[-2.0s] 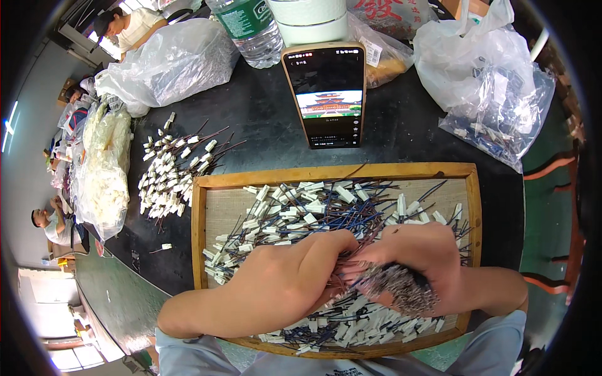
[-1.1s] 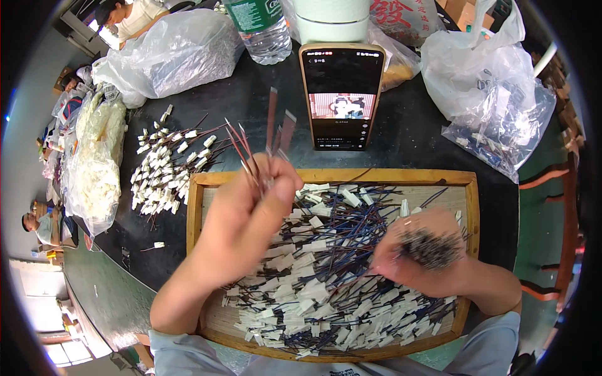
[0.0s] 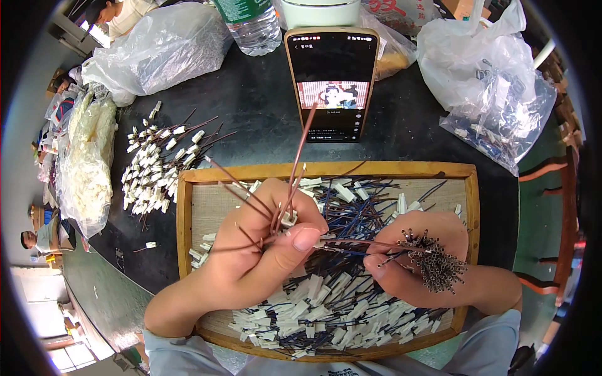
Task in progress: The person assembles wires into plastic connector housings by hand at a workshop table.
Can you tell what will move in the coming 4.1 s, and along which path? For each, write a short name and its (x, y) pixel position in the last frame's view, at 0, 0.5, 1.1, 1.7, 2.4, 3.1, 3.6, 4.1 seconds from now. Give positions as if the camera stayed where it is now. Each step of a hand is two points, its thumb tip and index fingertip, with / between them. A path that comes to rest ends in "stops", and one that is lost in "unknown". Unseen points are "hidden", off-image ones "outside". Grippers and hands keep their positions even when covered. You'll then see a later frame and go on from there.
bundle of blue wires with metal terminals: (434, 263) (422, 263) (433, 227) (428, 235) (436, 267) (444, 243) (420, 223) (437, 201)
bunch of white connectors with brown wires: (280, 221) (310, 255) (279, 215) (264, 188) (282, 250) (269, 242) (235, 179) (251, 173)
left hand: (311, 237)/(311, 226) (329, 252)/(331, 233) (295, 214)/(294, 200) (276, 187)/(296, 172) (326, 253)/(333, 234) (303, 230)/(311, 217) (230, 144)/(241, 156) (243, 144)/(261, 155)
right hand: (372, 271)/(374, 252) (370, 264)/(372, 253) (373, 231)/(380, 220) (377, 238)/(388, 222) (376, 281)/(372, 253) (382, 241)/(391, 228) (364, 259)/(365, 243) (402, 210)/(383, 220)

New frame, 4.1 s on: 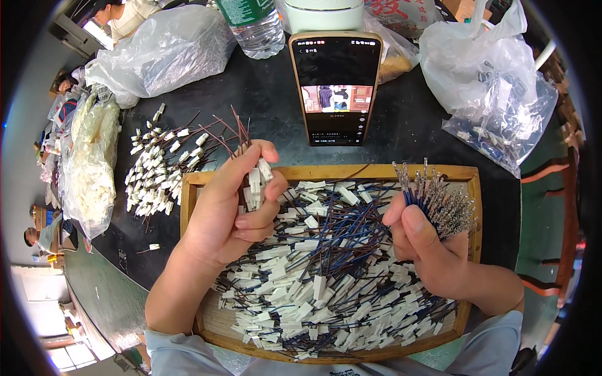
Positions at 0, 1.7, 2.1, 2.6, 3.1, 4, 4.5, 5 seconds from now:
bundle of blue wires with metal terminals: (440, 204) (434, 246) (433, 265) (425, 278) (423, 279) (415, 290) (434, 255) (439, 255)
bunch of white connectors with brown wires: (256, 177) (275, 200) (287, 242) (285, 252) (290, 267) (315, 272) (252, 194) (284, 233)
left hand: (247, 148)/(266, 159) (283, 196)/(298, 202) (319, 252)/(325, 243) (330, 266)/(323, 245) (341, 275)/(340, 251) (344, 274)/(351, 254) (241, 154)/(273, 167) (316, 237)/(320, 225)
right hand: (405, 213)/(387, 223) (375, 249)/(381, 230) (373, 272)/(374, 253) (369, 286)/(374, 260) (373, 285)/(370, 253) (367, 282)/(364, 263) (376, 268)/(379, 244) (371, 262)/(378, 245)

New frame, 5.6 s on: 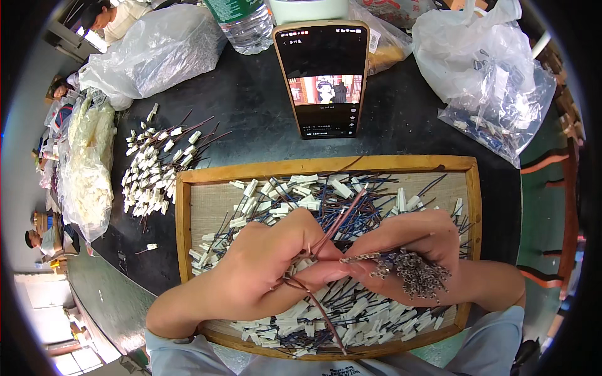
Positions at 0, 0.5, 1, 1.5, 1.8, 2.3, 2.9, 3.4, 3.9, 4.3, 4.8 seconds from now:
bundle of blue wires with metal terminals: (416, 272) (442, 247) (431, 246) (426, 252) (421, 259) (429, 246) (426, 247) (411, 243) (412, 245) (445, 203) (448, 196)
bunch of white connectors with brown wires: (301, 265) (234, 182) (300, 232) (305, 285) (308, 288) (315, 299) (317, 297) (328, 305) (322, 281) (292, 234) (238, 168)
left hand: (334, 276)/(323, 259) (260, 183)/(271, 200) (316, 245)/(338, 194) (312, 259)/(355, 198) (316, 256)/(353, 201) (315, 262)/(355, 216) (314, 259)/(351, 210) (315, 267)/(362, 224) (318, 256)/(332, 222) (278, 202)/(280, 189) (261, 176)/(262, 197)
right hand: (357, 273)/(355, 254) (376, 252)/(385, 235) (366, 252)/(374, 235) (364, 263)/(373, 241) (365, 266)/(375, 252) (374, 263)/(382, 250) (367, 270)/(381, 261) (359, 265)/(350, 245) (361, 261)/(363, 254) (385, 209)/(388, 211) (380, 221)/(384, 207)

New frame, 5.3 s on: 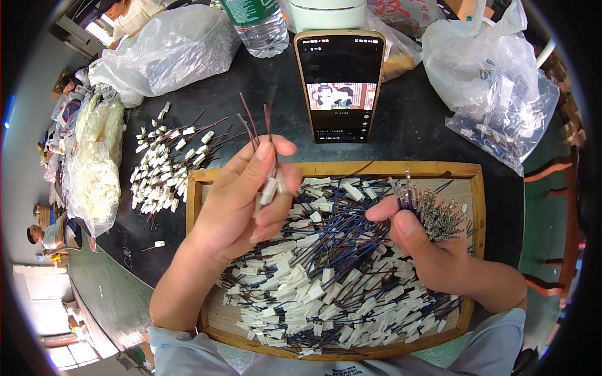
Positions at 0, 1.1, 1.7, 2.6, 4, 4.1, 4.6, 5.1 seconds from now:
bundle of blue wires with metal terminals: (433, 215) (443, 254) (442, 223) (434, 243) (446, 250) (450, 252) (432, 234) (436, 243)
bunch of white connectors with brown wires: (269, 181) (301, 240) (283, 226) (294, 195) (289, 228) (288, 224) (268, 186) (315, 209)
left hand: (262, 144)/(290, 148) (330, 250)/(334, 221) (305, 223)/(310, 206) (297, 187)/(314, 186) (311, 246)/(309, 217) (308, 234)/(308, 208) (263, 154)/(284, 164) (316, 217)/(338, 181)
right hand: (397, 219)/(378, 218) (379, 253)/(384, 243) (377, 233)/(381, 221) (377, 243)/(385, 225) (377, 259)/(384, 238) (377, 255)/(387, 234) (385, 239)/(395, 218) (378, 248)/(385, 241)

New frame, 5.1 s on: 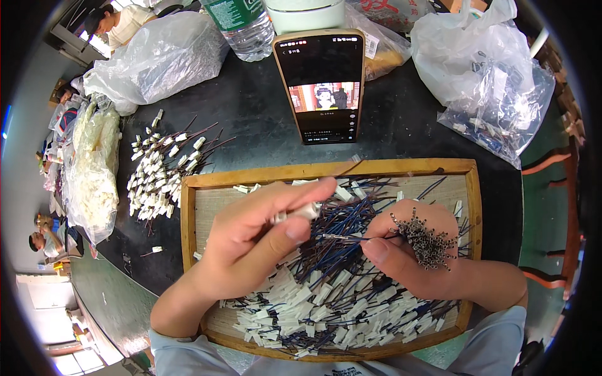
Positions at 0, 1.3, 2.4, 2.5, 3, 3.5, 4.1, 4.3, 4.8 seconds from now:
bundle of blue wires with metal terminals: (426, 243) (441, 222) (423, 253) (421, 255) (420, 263) (420, 243) (423, 253) (413, 257) (428, 240)
bunch of white connectors with brown wires: (299, 212) (296, 247) (300, 228) (307, 230) (308, 239) hidden hidden hidden hidden
single white connector with brown wire: hidden hidden hidden hidden hidden hidden hidden (338, 251) (265, 180)
left hand: (299, 220)/(322, 183) (303, 224)/(323, 200) (289, 225)/(309, 223) (292, 230)/(324, 226) (318, 248)/(316, 205) (318, 251)/(329, 215) (267, 194)/(283, 192) (314, 257)/(328, 239) (274, 191)/(270, 152)
right hand: (365, 249)/(373, 242) (375, 221)/(379, 218) (359, 257)/(365, 240) (359, 260)/(365, 241) (359, 260)/(364, 245) (361, 253)/(364, 241) (358, 271)/(365, 253) (353, 269)/(359, 250) (385, 227)/(398, 206)

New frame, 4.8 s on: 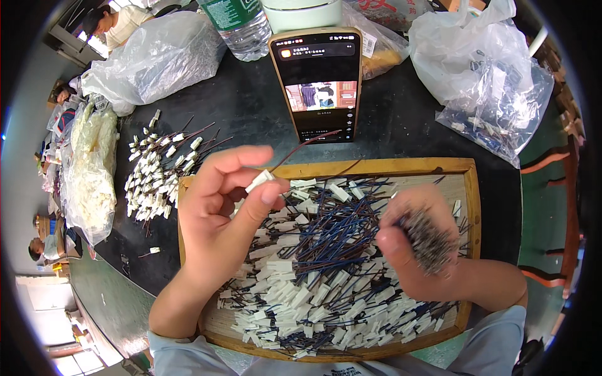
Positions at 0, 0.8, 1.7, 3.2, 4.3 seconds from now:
bundle of blue wires with metal terminals: (426, 240) (399, 245) (436, 223) hidden hidden
single white connector with brown wire: (262, 180) hidden (303, 236) hidden hidden
left hand: (271, 191)/(267, 152) (323, 255)/(342, 236) (289, 247)/(302, 221) (421, 255)/(404, 247) (425, 298)/(407, 267)
right hand: (383, 227)/(396, 206) (353, 255)/(361, 241) (372, 231)/(373, 226) (382, 207)/(370, 232) (360, 333)/(385, 315)

